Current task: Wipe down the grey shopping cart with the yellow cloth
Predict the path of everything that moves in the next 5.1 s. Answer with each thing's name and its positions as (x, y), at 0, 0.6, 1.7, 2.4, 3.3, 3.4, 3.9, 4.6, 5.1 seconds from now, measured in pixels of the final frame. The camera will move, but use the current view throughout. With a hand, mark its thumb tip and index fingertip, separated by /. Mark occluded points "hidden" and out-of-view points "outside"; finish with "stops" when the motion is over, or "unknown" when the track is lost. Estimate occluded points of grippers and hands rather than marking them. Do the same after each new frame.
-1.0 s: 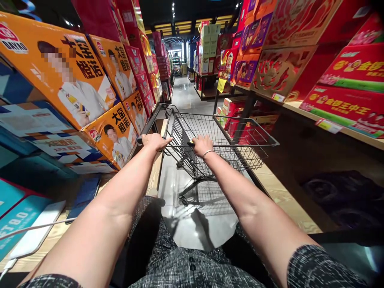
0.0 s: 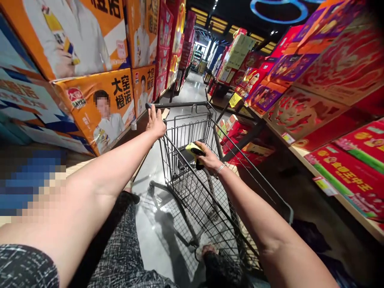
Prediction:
grey wire shopping cart: (207, 176) (200, 177) (198, 177) (197, 176) (199, 174) (199, 172) (203, 172) (202, 176) (202, 176)
yellow cloth: (194, 151) (180, 142) (199, 160) (206, 162) (197, 177) (188, 179) (179, 153) (214, 185) (237, 160)
left hand: (163, 124)/(160, 109) (163, 122)/(166, 112) (185, 148)/(186, 136) (187, 146)/(184, 138) (187, 143)/(186, 134) (187, 143)/(186, 134) (186, 132)/(184, 123) (187, 139)/(184, 131) (192, 151)/(191, 144)
right hand: (196, 156)/(192, 141) (186, 148)/(182, 140) (204, 164)/(200, 158) (210, 161)/(208, 161) (197, 182)/(198, 177) (188, 186)/(189, 179) (176, 154)/(177, 148) (216, 188)/(212, 185) (229, 164)/(226, 162)

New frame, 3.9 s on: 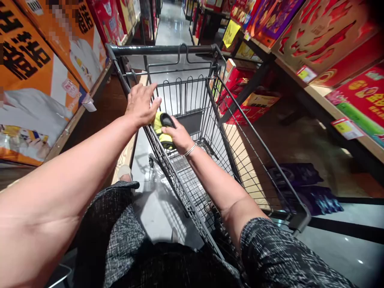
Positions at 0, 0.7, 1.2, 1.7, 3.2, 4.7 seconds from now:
yellow cloth: (163, 130) (214, 154) (239, 121) (203, 167) (199, 174) (216, 176)
left hand: (163, 98)/(158, 84) (166, 109)/(161, 98) (178, 125)/(176, 115) (179, 121)/(177, 118) (179, 113)/(177, 113) (189, 130)/(184, 126)
right hand: (160, 133)/(159, 123) (217, 157)/(211, 155) (229, 129)/(225, 126) (205, 176)/(201, 170) (202, 180)/(199, 172) (217, 179)/(216, 174)

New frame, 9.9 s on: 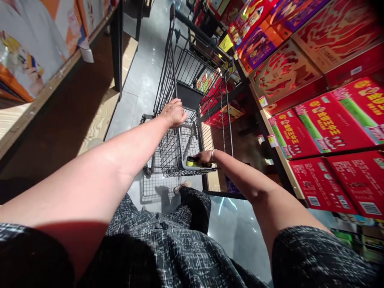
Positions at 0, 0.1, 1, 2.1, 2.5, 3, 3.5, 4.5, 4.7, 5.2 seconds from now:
grey wire shopping cart: (192, 112) (193, 113) (195, 125) (207, 122) (202, 127) (205, 137) (203, 143) (219, 136) (210, 130) (203, 126)
yellow cloth: (192, 162) (181, 163) (218, 161) (237, 155) (223, 124) (205, 120) (202, 114) (139, 132) (164, 139) (104, 122)
left hand: (187, 113)/(183, 119) (188, 115)/(183, 120) (208, 136)/(196, 140) (200, 109)/(192, 106) (200, 146)/(204, 130) (153, 121)/(149, 109) (68, 94)/(146, 114) (121, 125)/(138, 105) (126, 136)/(136, 100) (110, 113)/(118, 102)
right hand: (194, 165)/(192, 162) (189, 165)/(185, 162) (220, 167)/(222, 159) (236, 160)/(240, 151) (224, 130)/(227, 121) (206, 125)/(208, 112) (193, 125)/(210, 97) (140, 143)/(123, 141) (163, 145)/(154, 143) (118, 136)/(81, 135)

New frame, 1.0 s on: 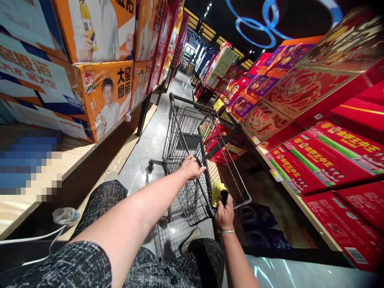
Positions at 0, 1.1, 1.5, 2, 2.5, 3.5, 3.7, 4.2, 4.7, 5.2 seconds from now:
grey wire shopping cart: (195, 158) (205, 156) (199, 159) (196, 163) (191, 163) (205, 162) (202, 159) (198, 158) stops
yellow cloth: (218, 193) (238, 188) (219, 158) (203, 155) (191, 147) (152, 159) (169, 167) (135, 151) (178, 159) (187, 152)
left hand: (206, 168)/(196, 171) (198, 146)/(193, 145) (198, 175)/(201, 162) (161, 151)/(160, 145) (134, 137)/(158, 147) (147, 149)/(154, 142) (144, 160)/(153, 140) (138, 147)/(143, 141) (145, 155)/(156, 140) (160, 161)/(160, 147)
right hand: (220, 199)/(222, 191) (238, 193)/(241, 185) (220, 163)/(222, 155) (204, 159)/(205, 149) (186, 154)/(195, 138) (152, 167)/(142, 163) (167, 172)/(160, 169) (139, 161)/(123, 156) (176, 170)/(174, 158) (194, 163)/(186, 151)

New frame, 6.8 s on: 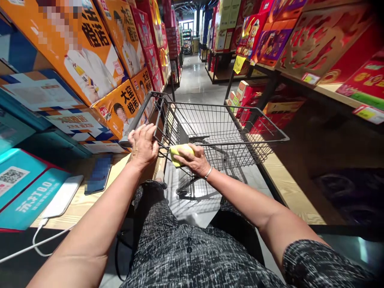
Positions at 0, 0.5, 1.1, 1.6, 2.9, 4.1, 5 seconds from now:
grey wire shopping cart: (210, 138) (208, 140) (204, 140) (201, 139) (198, 141) (201, 137) (197, 133)
yellow cloth: (181, 154) (203, 171) (191, 141) (243, 138) (218, 153) (263, 140) (226, 136)
left hand: (158, 142)/(159, 128) (173, 154)/(172, 148) (172, 150)/(170, 148) (177, 152)/(177, 142) (183, 155)/(187, 149) (193, 152)/(193, 148) (189, 142)/(189, 140)
right hand: (185, 161)/(174, 158) (201, 174)/(198, 175) (201, 149)/(188, 140) (246, 152)/(239, 137) (220, 160)/(212, 155) (267, 148)/(259, 137) (230, 141)/(224, 136)

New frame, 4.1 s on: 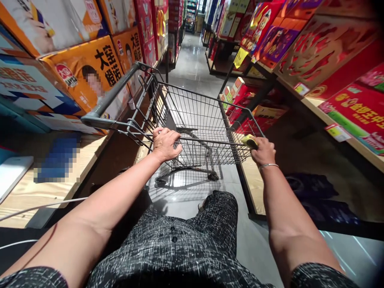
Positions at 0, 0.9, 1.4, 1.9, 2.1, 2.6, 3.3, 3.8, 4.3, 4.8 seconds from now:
grey wire shopping cart: (192, 130) (188, 124) (190, 123) (201, 128) (206, 131) (204, 131) (205, 135) (203, 130) (202, 124) (204, 123)
yellow cloth: (250, 142) (217, 132) (224, 138) (214, 142) (202, 148) (204, 164) (213, 177) (226, 173) (224, 156) (255, 171)
left hand: (180, 144)/(181, 140) (177, 133)/(178, 130) (178, 134)/(178, 130) (190, 134)/(193, 130) (192, 139)/(202, 132) (200, 134)/(200, 130) (194, 143)/(200, 133) (208, 153)/(217, 143) (209, 150)/(216, 142) (206, 143)/(210, 138)
right hand: (251, 150)/(247, 138) (219, 138)/(215, 132) (225, 144)/(223, 138) (219, 152)/(215, 137) (206, 157)/(196, 149) (208, 169)/(199, 165) (210, 182)/(202, 179) (228, 180)/(219, 173) (227, 168)/(218, 156) (263, 186)/(254, 168)

